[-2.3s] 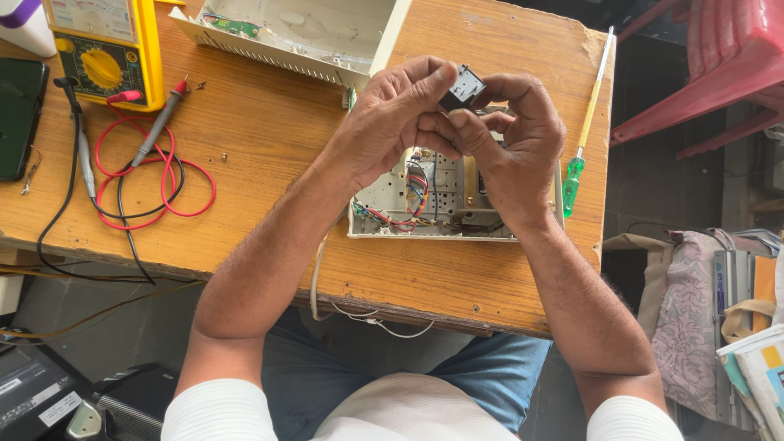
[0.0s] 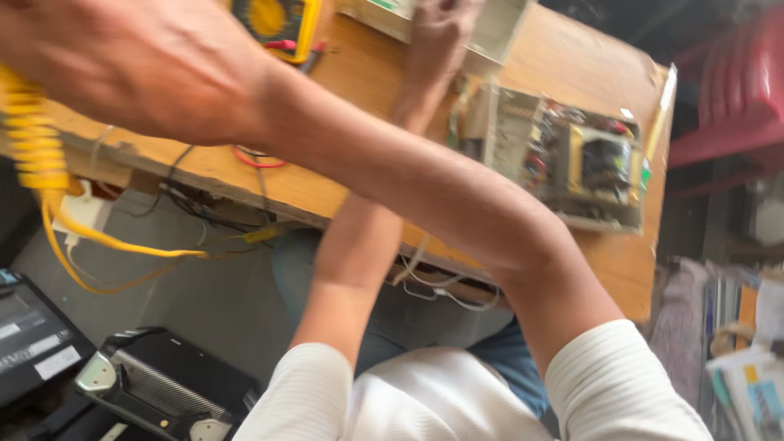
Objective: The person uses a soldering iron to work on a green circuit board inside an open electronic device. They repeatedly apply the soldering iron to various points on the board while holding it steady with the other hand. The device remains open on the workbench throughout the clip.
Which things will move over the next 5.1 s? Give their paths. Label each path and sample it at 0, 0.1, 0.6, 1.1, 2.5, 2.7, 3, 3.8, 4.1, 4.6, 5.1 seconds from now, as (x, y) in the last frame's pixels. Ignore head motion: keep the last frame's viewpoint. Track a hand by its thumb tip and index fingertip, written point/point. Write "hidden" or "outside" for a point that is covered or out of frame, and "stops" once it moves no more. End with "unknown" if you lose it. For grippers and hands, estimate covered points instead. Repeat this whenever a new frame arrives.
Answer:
small black relay: hidden (436, 35) (386, 107) (391, 111) stops
yellow soldering iron: (27, 110) (163, 98) (524, 169) (633, 166) (607, 155) (628, 156) (634, 139) (624, 140) (659, 200) (604, 257) (601, 246)
green circuit board: (535, 141) (535, 141) (535, 141) (535, 141) (524, 129) (526, 137) (524, 140) (532, 148) (530, 151) stops
right hand: (108, 47)/(41, 16) (196, 59)/(152, 27) (515, 158)/(542, 130) (623, 164)/(648, 138) (600, 123)/(617, 100) (620, 126)/(627, 113) (600, 141)/(611, 128) (570, 154)/(600, 130) (647, 255)/(686, 192) (610, 251)/(601, 237) (610, 235)/(599, 226)

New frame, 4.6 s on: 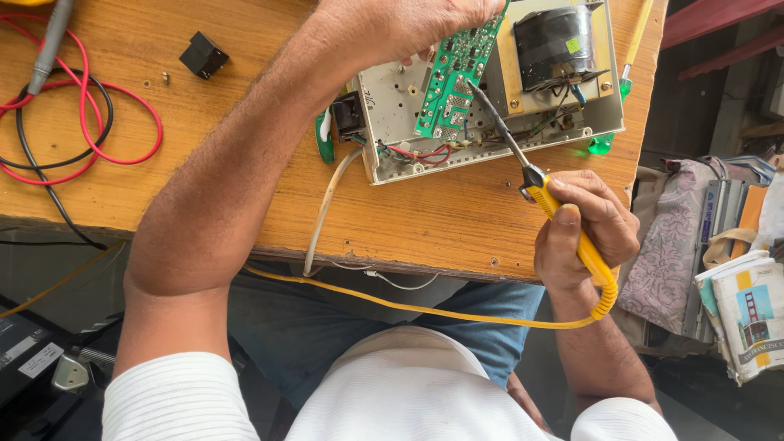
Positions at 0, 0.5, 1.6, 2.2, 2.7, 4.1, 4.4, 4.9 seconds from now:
yellow soldering iron: (557, 214) (554, 200) (573, 178) (556, 194) (566, 176) (564, 186) (573, 171) (545, 201)
green circuit board: (459, 67) (457, 64) (448, 54) (448, 54) (448, 54) (451, 59) stops
left hand: (489, 9)/(470, 25) (489, 10)/(482, 20) (484, 2)/(471, 1) (479, 6)/outside (477, 6)/(456, 13) (485, 7)/(462, 16) (483, 7)/(460, 20) (484, 0)/(469, 13)
right hand: (563, 209)/(557, 184) (564, 187)/(553, 171) (576, 158)/(558, 145) (534, 178)/(542, 157) (572, 167)/(553, 155) (543, 176)/(551, 156) (559, 159)/(563, 146) (527, 183)/(539, 166)

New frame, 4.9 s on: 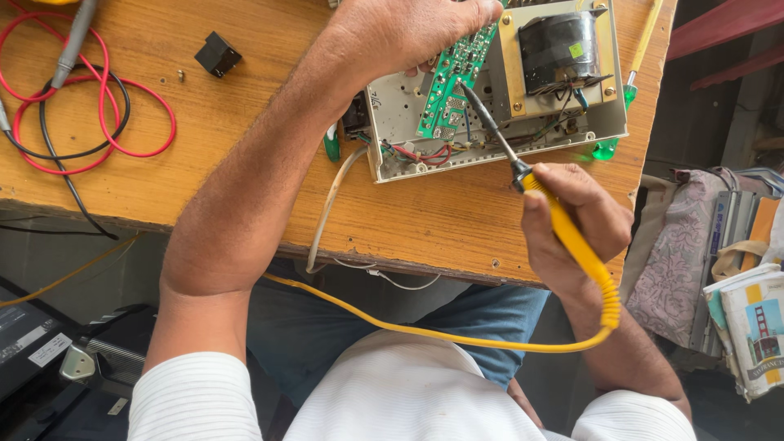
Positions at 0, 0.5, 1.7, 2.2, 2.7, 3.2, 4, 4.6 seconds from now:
left hand: (491, 8)/(477, 20) (491, 12)/(470, 33) (494, 11)/(477, 21) (493, 18)/(474, 22) (499, 14)/(501, 10) (502, 17)/(487, 16) stops
right hand: (531, 187)/(542, 171) (512, 191)/(531, 174) (520, 187)/(537, 170) (522, 182)/(538, 167) (523, 186)/(537, 167) (517, 185)/(533, 169) (525, 183)/(537, 163) (532, 177)/(541, 161)

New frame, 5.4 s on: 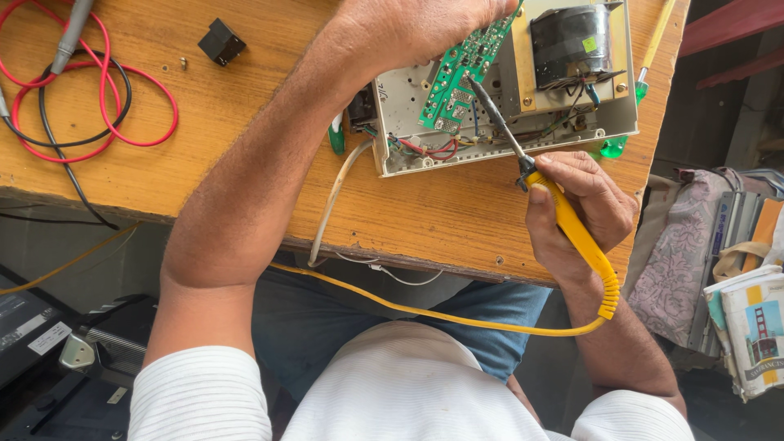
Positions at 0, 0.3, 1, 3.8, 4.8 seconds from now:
yellow soldering iron: (552, 200) (543, 199) (536, 206) (533, 209) (547, 201)
right hand: (529, 180)/(541, 164) (524, 181)/(538, 164) (516, 184)/(528, 172) (513, 186)/(522, 174) (519, 170)/(529, 157)

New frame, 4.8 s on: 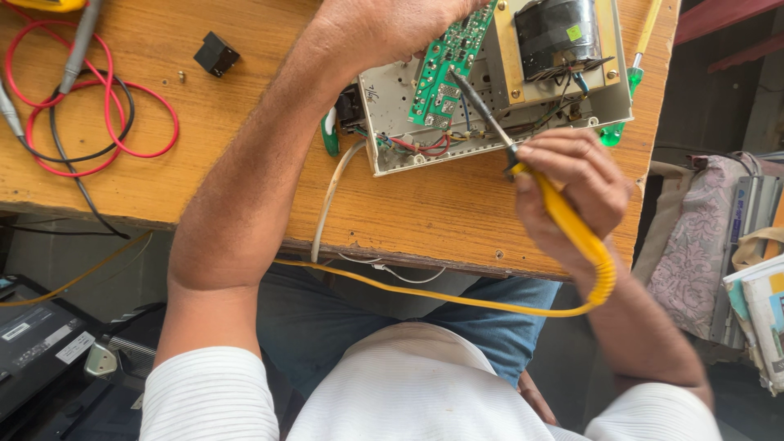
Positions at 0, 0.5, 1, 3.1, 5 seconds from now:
yellow soldering iron: (544, 191) (556, 174) (559, 164) (564, 167) (622, 99)
green circuit board: (451, 58) (447, 54) (444, 51) hidden (430, 39)
right hand: (515, 162)/(524, 148) (532, 154)/(538, 133) (541, 150)/(549, 131) (538, 153)/(547, 132) (615, 95)/(611, 74)

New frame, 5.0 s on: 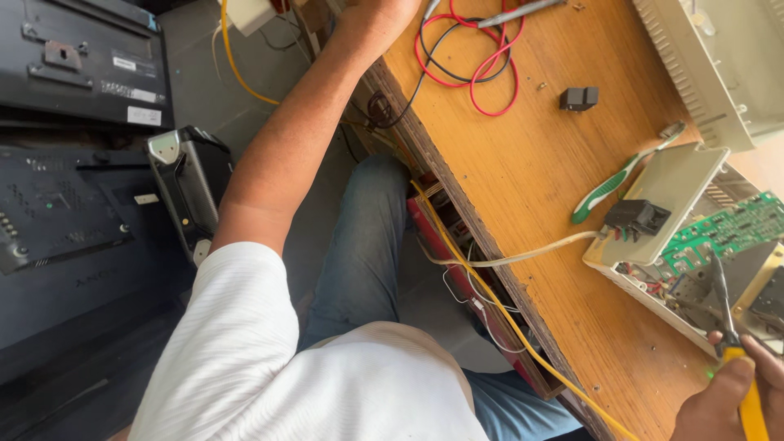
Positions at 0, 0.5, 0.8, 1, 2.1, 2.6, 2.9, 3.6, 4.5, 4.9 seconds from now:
yellow soldering iron: (740, 374) (728, 372) (717, 376) (711, 383) (686, 374) (670, 369) (668, 377) (675, 390) (667, 382) (669, 383)
green circuit board: (729, 233) (729, 233) (729, 233) (729, 233) (729, 233) (729, 256) (748, 268) stops
right hand: (739, 367)/(746, 351) (728, 359)/(726, 349) (717, 350)/(722, 341) (712, 352)/(715, 344) (678, 342)/(691, 334) (668, 343)/(686, 337) (665, 351)/(684, 344) (674, 363)/(693, 354) (666, 355)/(683, 353) (669, 356)/(687, 351)

